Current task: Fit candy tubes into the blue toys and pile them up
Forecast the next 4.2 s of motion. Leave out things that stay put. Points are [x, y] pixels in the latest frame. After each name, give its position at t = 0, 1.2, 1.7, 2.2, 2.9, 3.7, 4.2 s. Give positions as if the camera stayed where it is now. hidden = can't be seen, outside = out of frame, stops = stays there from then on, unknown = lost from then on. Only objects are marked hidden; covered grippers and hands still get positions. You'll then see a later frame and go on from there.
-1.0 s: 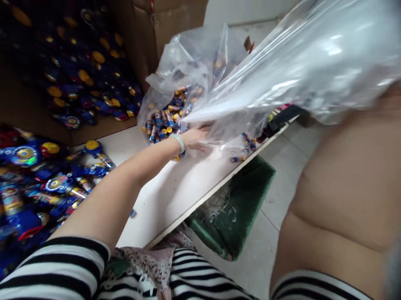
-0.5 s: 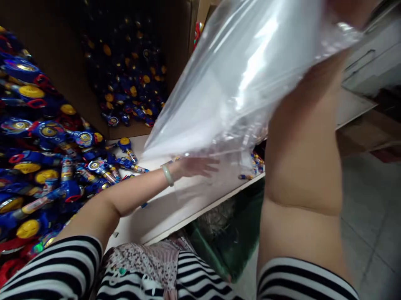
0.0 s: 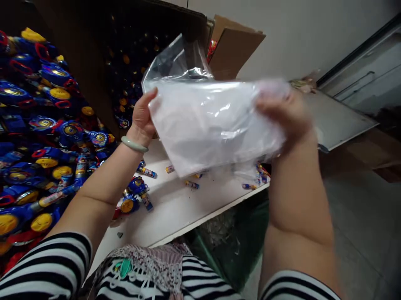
stack of clear plastic bags: [210, 121] hidden [148, 115] [146, 117] stops
bunch of small candy tubes: [190, 158] [190, 158] [190, 158] [191, 157] [195, 150] [191, 160] [191, 160]
bunch of blue toys with candy tubes: [136, 190] [136, 190] [136, 190] [136, 190] [136, 190] [125, 185] [104, 189]

